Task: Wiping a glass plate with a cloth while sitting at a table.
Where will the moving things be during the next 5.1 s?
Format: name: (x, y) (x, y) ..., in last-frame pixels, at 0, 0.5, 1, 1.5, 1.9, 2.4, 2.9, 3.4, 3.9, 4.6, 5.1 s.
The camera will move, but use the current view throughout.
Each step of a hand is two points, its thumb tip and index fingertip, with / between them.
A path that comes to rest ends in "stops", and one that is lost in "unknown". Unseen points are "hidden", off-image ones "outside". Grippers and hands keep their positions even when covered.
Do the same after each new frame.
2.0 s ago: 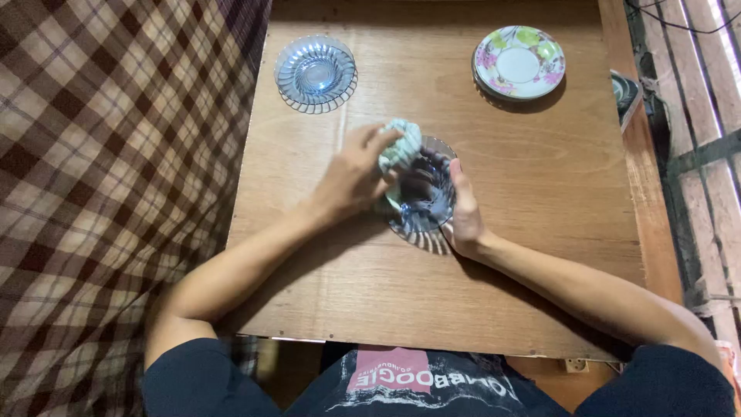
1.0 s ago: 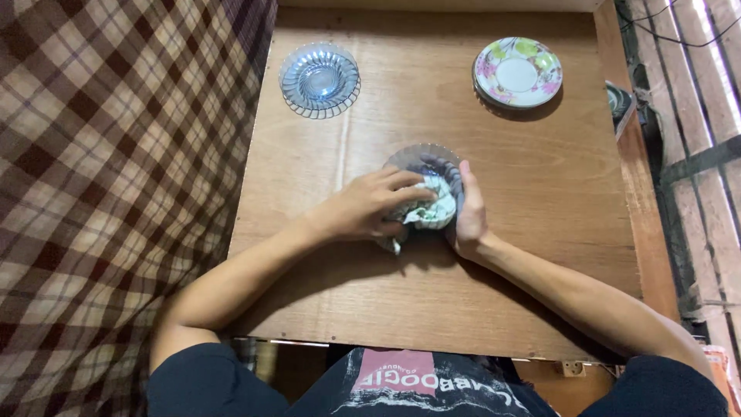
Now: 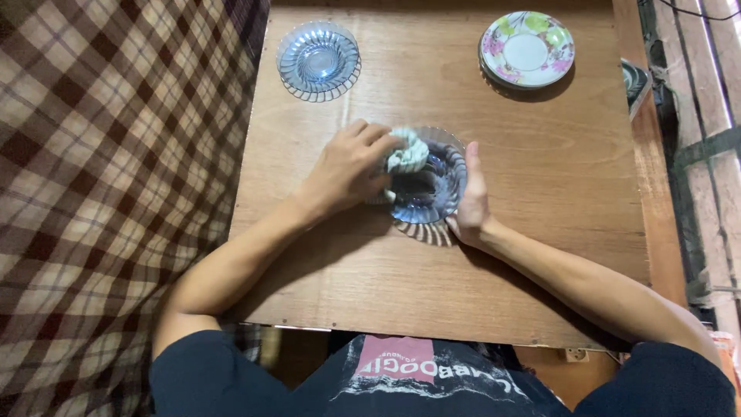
blue ribbed glass plate: (424, 175) (425, 182) (424, 184) (425, 193) (426, 196) (425, 188) (431, 177) (436, 177) (436, 173) (434, 158) (435, 155)
green and white cloth: (404, 154) (411, 150) (425, 159) (433, 180) (424, 164) (440, 191) (435, 200) (413, 176) (404, 163) (427, 203) (426, 198)
left hand: (385, 171)/(399, 143) (393, 172)/(407, 140) (403, 172)/(425, 150) (413, 207)/(440, 167) (400, 186)/(424, 154) (421, 210)/(448, 181) (405, 233)/(446, 187) (389, 200)/(413, 164) (382, 192)/(402, 152) (401, 226)/(432, 190) (404, 218)/(435, 183)
right hand: (475, 147)/(412, 141) (478, 154)/(421, 143) (478, 156)/(426, 145) (477, 162)/(428, 154) (475, 162)/(424, 155) (483, 163)/(435, 163) (491, 152)/(434, 148) (490, 145)/(431, 141) (498, 143)/(431, 142) (504, 139)/(430, 132) (497, 138)/(436, 126)

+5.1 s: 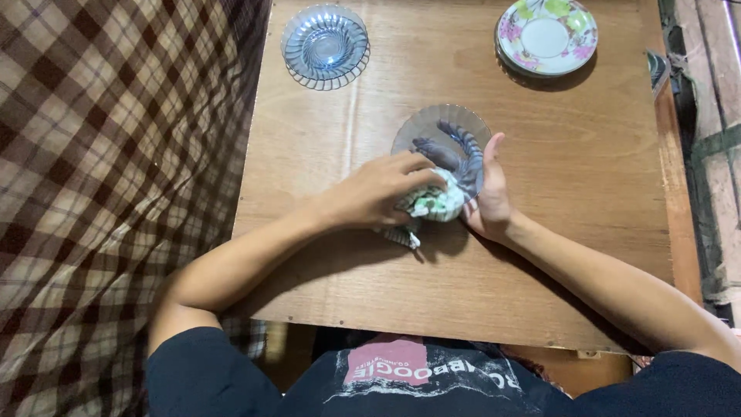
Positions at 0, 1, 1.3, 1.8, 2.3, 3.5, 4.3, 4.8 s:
green and white cloth: (433, 197) (445, 196) (418, 138) (418, 147) (424, 141) (435, 194) (437, 183) (440, 194)
left hand: (409, 216)/(442, 181) (419, 215)/(454, 182) (398, 151)/(420, 124) (398, 172)/(421, 132) (401, 157)/(427, 125) (413, 209)/(443, 182) (415, 194)/(440, 169) (417, 210)/(445, 180)
right hand: (508, 136)/(444, 122) (510, 136)/(441, 128) (507, 130)/(438, 127) (506, 132)/(432, 127) (508, 137)/(435, 134) (497, 139)/(439, 131) stops

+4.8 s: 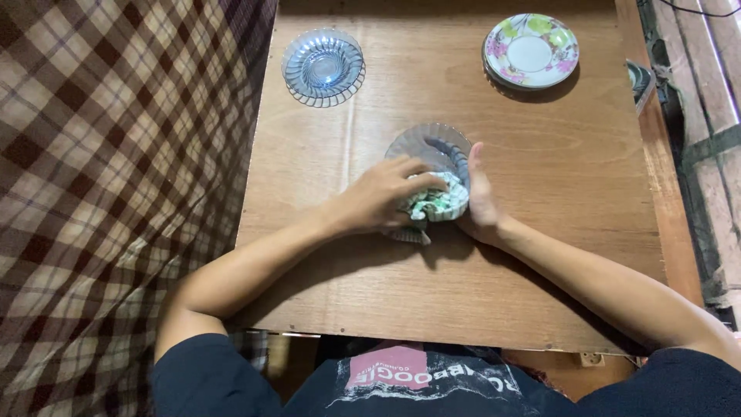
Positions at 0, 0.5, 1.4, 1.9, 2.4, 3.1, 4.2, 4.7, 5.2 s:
green and white cloth: (435, 198) (434, 187) (429, 208) (422, 196) (421, 193) (411, 156) (438, 205) (441, 201) (437, 187)
left hand: (414, 214)/(440, 184) (408, 198)/(435, 171) (410, 222)/(436, 191) (403, 213)/(431, 182) (401, 210)/(425, 176) (391, 172)/(415, 141) (417, 217)/(449, 190) (425, 211)/(458, 186) (422, 199)/(444, 171)
right hand: (488, 145)/(437, 140) (483, 143)/(433, 138) (497, 143)/(437, 134) (495, 136)/(435, 129) (495, 137)/(434, 132) (490, 143)/(428, 137) (481, 140)/(425, 137) (472, 138)/(425, 140) (500, 156)/(441, 144)

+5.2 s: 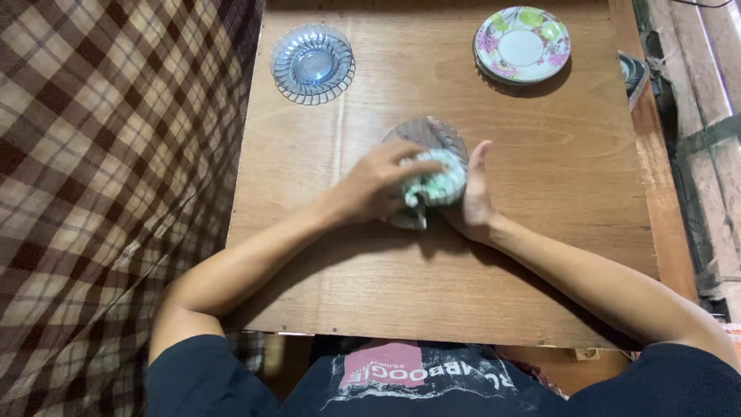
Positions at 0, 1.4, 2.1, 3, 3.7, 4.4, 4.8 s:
green and white cloth: (433, 181) (419, 135) (428, 152) (399, 144) (419, 206) (392, 149) (405, 167)
left hand: (418, 194)/(439, 165) (418, 156)/(425, 119) (419, 161)/(436, 137) (373, 164)/(398, 132) (389, 216)/(423, 189) (370, 167)/(385, 135) (380, 184)/(408, 152)
right hand: (496, 149)/(437, 137) (462, 143)/(421, 137) (471, 140)/(430, 132) (473, 133)/(432, 118) (482, 133)/(440, 119) stops

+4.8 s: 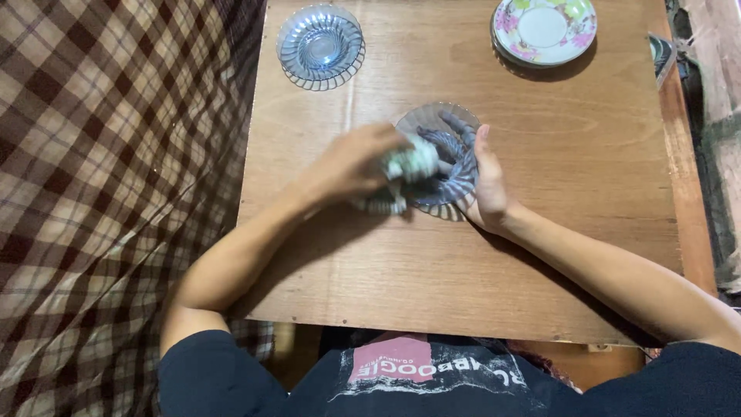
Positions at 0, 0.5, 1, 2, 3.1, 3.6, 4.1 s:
green and white cloth: (409, 162) (410, 149) (403, 132) (422, 133) (442, 168) (432, 145) (426, 132)
left hand: (383, 180)/(412, 147) (389, 162)/(410, 133) (386, 151)/(404, 117) (412, 159)/(427, 118) (422, 176)/(453, 153) (420, 159)/(440, 128) (411, 151)/(432, 116)
right hand: (491, 125)/(444, 111) (487, 130)/(438, 116) (486, 133)/(435, 118) (488, 140)/(466, 115) (502, 136)/(438, 130) (497, 134)/(431, 124) (471, 129)/(425, 128)

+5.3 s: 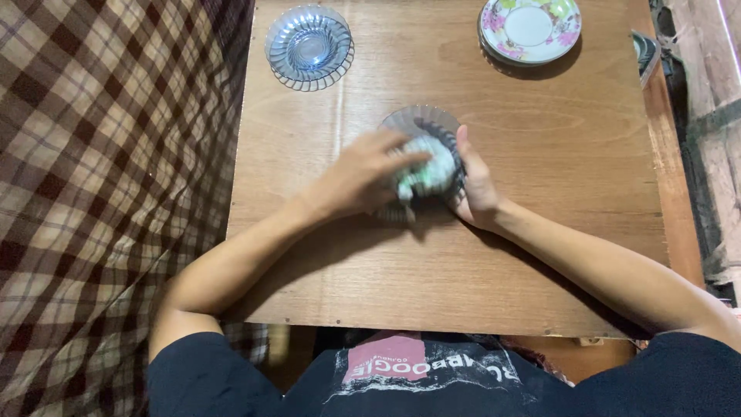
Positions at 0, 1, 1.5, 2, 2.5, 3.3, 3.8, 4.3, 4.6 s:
green and white cloth: (423, 168) (395, 176) (388, 158) (407, 148) (410, 147) (435, 184) (423, 195) (410, 203) (387, 160)
left hand: (396, 180)/(429, 155) (367, 187)/(397, 161) (365, 176)/(386, 147) (386, 155)/(407, 134) (391, 161)/(414, 132) (406, 204)/(446, 165) (394, 207)/(429, 181) (380, 211)/(410, 182) (359, 169)/(383, 144)
right hand: (470, 127)/(419, 126) (478, 119)/(426, 114) (476, 121)/(423, 118) (465, 127)/(417, 124) (471, 128)/(418, 127) (478, 128)/(421, 130) (446, 135)/(421, 129) (433, 154)/(422, 131) (432, 161)/(425, 132)

